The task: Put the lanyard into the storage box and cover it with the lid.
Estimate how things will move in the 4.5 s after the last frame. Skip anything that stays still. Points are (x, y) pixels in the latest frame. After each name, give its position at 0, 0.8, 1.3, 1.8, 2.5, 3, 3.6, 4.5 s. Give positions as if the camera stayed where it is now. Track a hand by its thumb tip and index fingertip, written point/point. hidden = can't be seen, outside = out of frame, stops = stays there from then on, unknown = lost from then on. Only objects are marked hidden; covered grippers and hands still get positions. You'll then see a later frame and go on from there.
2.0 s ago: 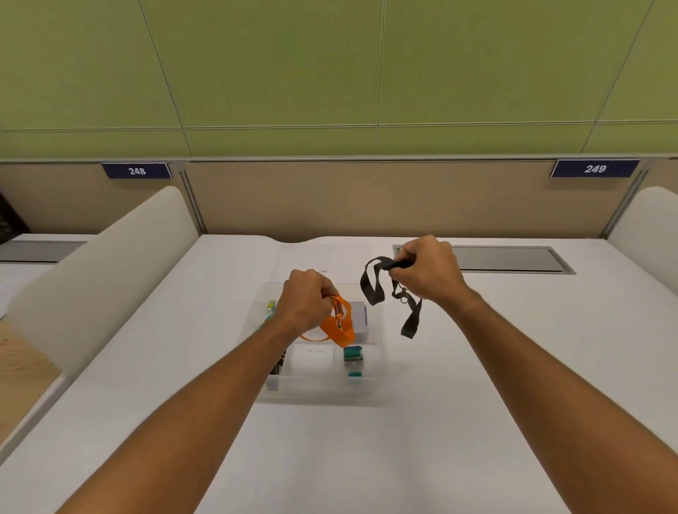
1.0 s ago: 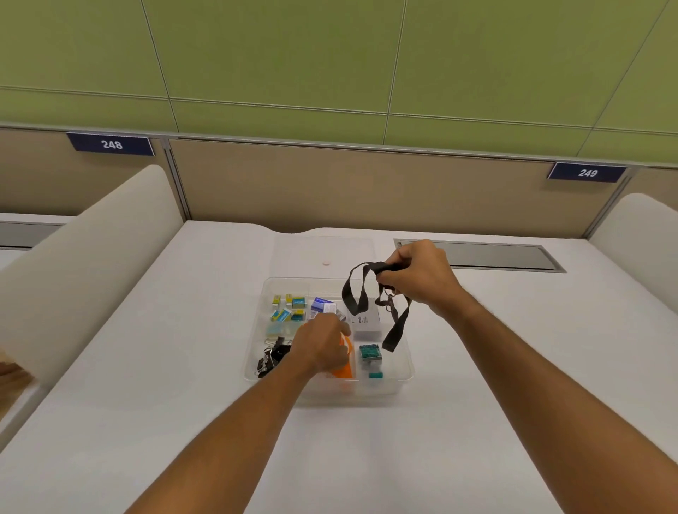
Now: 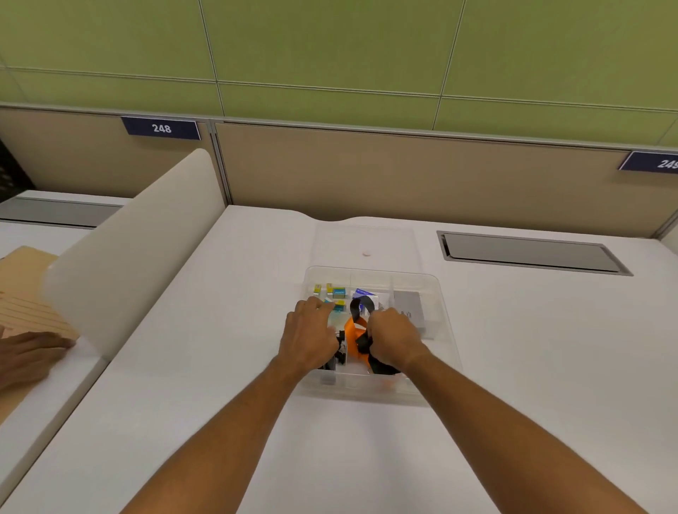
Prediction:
black lanyard: (371, 344) (377, 349) (375, 356) (376, 350) (371, 353) (368, 362) (372, 352) (372, 352)
left hand: (330, 326)/(330, 300) (356, 330)/(361, 315) (355, 335)/(358, 332) (326, 317)/(329, 298) (304, 324)/(304, 310) (300, 320)/(300, 303) (325, 312)/(307, 276) (332, 259)/(308, 240)
right hand: (375, 340)/(374, 330) (380, 315)/(373, 297) (377, 334)/(371, 327) (383, 321)/(377, 309) (375, 329)/(367, 315) (367, 352)/(365, 349) (391, 321)/(394, 285) (396, 254)/(419, 238)

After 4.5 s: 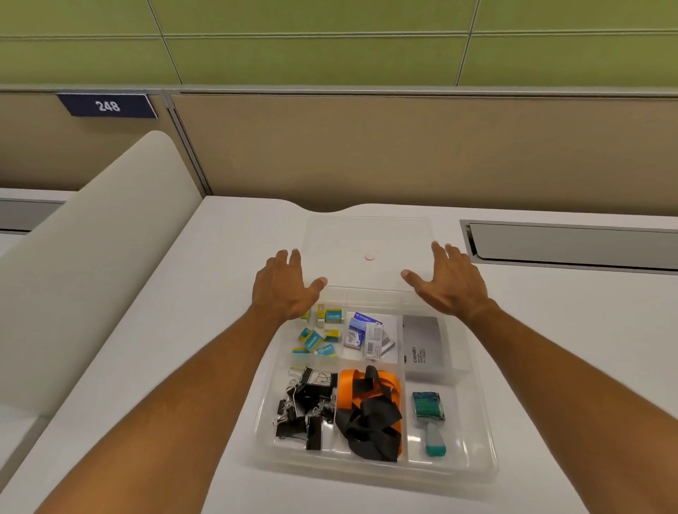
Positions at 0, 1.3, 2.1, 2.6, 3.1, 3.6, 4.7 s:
clear plastic lid: (369, 254) (377, 216) (379, 270) (374, 336) (373, 363) (373, 363) (370, 375)
left hand: (322, 275)/(292, 249) (294, 204)/(291, 205) (266, 254)/(262, 243) (271, 318)/(267, 300) (270, 345)/(271, 325) (271, 351)/(273, 335) (324, 457)/(290, 354)
right hand: (405, 269)/(437, 242) (464, 236)/(464, 213) (497, 264)/(488, 261) (476, 337)/(479, 344) (471, 359)/(475, 373) (463, 360)/(475, 347) (390, 457)/(438, 357)

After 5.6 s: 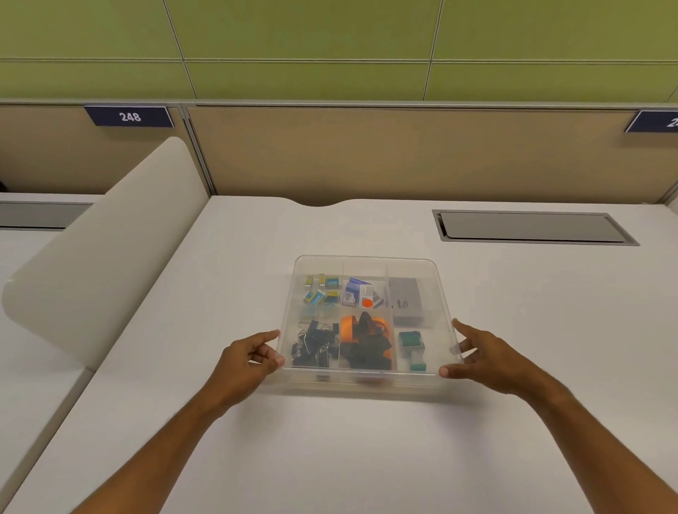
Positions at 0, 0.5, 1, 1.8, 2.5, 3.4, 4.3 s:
left hand: (282, 361)/(278, 332) (283, 364)/(282, 338) (284, 310)/(283, 315) (293, 274)/(290, 277) (303, 254)/(295, 263) (343, 249)/(326, 261) (344, 260)/(314, 242)
right hand: (437, 375)/(449, 318) (436, 371)/(444, 318) (445, 305)/(450, 317) (434, 273)/(438, 281) (425, 252)/(430, 270) (380, 252)/(407, 265) (386, 251)/(406, 242)

